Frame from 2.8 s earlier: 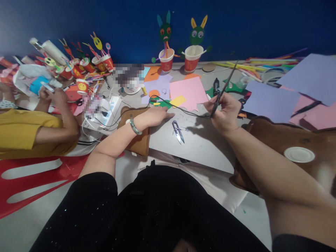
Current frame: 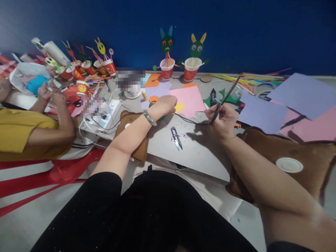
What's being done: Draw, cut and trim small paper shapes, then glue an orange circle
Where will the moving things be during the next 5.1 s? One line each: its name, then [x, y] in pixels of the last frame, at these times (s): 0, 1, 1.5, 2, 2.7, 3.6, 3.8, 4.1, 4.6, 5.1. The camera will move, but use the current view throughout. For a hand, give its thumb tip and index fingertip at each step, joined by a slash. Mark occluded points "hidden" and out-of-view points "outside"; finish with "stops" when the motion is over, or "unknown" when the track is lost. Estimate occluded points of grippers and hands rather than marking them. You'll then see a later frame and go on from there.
black-handled scissors: [223, 104] [212, 112] [217, 110] [226, 103] [233, 101] [243, 91] [256, 90] [265, 91] [252, 93] [198, 113]
small yellow paper square: [179, 107] [181, 103] hidden hidden [158, 90] stops
large pink paper sheet: [189, 100] [189, 100] [189, 100] [189, 100] [191, 93] [202, 78] [211, 73] [221, 72] [209, 62] [178, 61]
right hand: [199, 108]/[208, 113] [193, 115]/[207, 120] [195, 112]/[207, 117] [203, 108]/[209, 113] [208, 103]/[214, 110] [210, 99]/[217, 106] [215, 97]/[223, 104] [223, 96]/[230, 100] [219, 97]/[221, 104] [186, 121]/[203, 124]

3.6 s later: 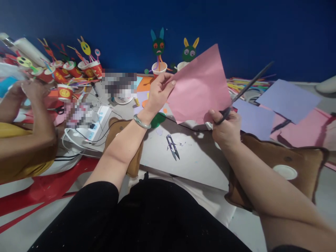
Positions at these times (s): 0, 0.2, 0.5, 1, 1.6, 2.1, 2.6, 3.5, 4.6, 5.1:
black-handled scissors: [237, 99] [250, 98] [259, 99] [246, 101] [194, 120] [194, 117] [191, 118] [195, 118] stops
large pink paper sheet: [200, 87] [208, 82] [218, 80] [205, 70] [174, 69] [178, 86] [179, 91] [193, 95] hidden [193, 94]
left hand: [173, 74]/[173, 75] [170, 76]/[184, 77] [210, 122]/[209, 113] [186, 105]/[186, 111] [174, 86]/[172, 77] [176, 86]/[171, 87] [181, 92]/[178, 91] [187, 103]/[184, 101] unknown
right hand: [205, 107]/[212, 113] [210, 105]/[218, 111] [217, 103]/[224, 107] [214, 104]/[215, 111] [181, 129]/[198, 131] [185, 131]/[192, 135] [182, 125]/[189, 134] [189, 123]/[195, 134] stops

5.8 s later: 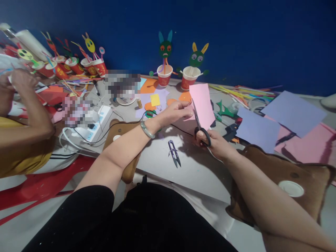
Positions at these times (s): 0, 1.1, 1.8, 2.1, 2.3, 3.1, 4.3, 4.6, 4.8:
black-handled scissors: [198, 125] [204, 120] [241, 112] [237, 114] [238, 114] [241, 116] [215, 116] [219, 115] [224, 114]
large pink paper sheet: [203, 105] [207, 109] [211, 105] [211, 104] [213, 103] [218, 105] [303, 107] stops
small pink paper piece: hidden hidden [187, 114] [191, 114] [191, 115] [191, 116] [200, 122] [202, 125] [204, 124]
right hand: [193, 130]/[199, 145] [196, 122]/[200, 137] [221, 106]/[217, 119] [218, 104]/[215, 112] [214, 106]/[216, 112] [225, 103]/[229, 109] [198, 120]/[204, 128] [199, 121]/[205, 127] [202, 120]/[207, 127]

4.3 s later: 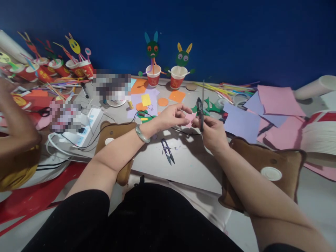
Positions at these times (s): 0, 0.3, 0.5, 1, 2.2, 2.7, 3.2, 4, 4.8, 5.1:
black-handled scissors: [202, 112] [206, 111] [210, 109] [200, 117] [217, 109] [195, 120] stops
small pink paper piece: [189, 118] [191, 121] [193, 121] [188, 106] [195, 119] [188, 103] [191, 108] stops
left hand: [187, 120]/[188, 113] [191, 122]/[189, 116] [201, 121]/[187, 120] [187, 105]/[181, 109] [201, 115]/[188, 120] [188, 104]/[180, 109] [193, 108]/[182, 113] [195, 109]/[181, 115] stops
right hand: [187, 117]/[194, 124] [188, 118]/[194, 124] [191, 116]/[196, 123] [187, 129]/[186, 127] [193, 116]/[199, 124] [181, 133]/[184, 129] [184, 133]/[184, 133] stops

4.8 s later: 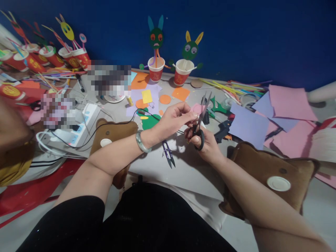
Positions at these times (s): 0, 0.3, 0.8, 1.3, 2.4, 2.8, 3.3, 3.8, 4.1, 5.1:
small pink paper piece: [197, 109] [197, 109] [197, 110] [197, 110] [196, 109] [196, 110] [194, 109] [193, 108] [192, 108] [188, 106]
left hand: [204, 111]/[186, 116] [204, 111]/[186, 117] [203, 111]/[187, 117] [205, 112]/[188, 117] [199, 112]/[186, 115] [202, 110]/[184, 114] [199, 109]/[182, 113] [197, 108]/[181, 112] [196, 108]/[181, 110] [195, 105]/[181, 109]

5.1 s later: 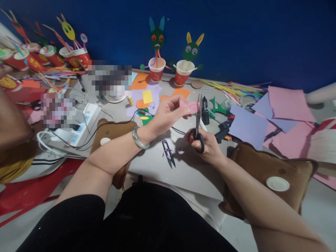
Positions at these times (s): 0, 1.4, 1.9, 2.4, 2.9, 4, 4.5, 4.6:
left hand: [196, 106]/[181, 109] [202, 108]/[186, 110] [203, 115]/[190, 114] [204, 115]/[189, 114] [204, 112]/[190, 113] [202, 107]/[189, 111] stops

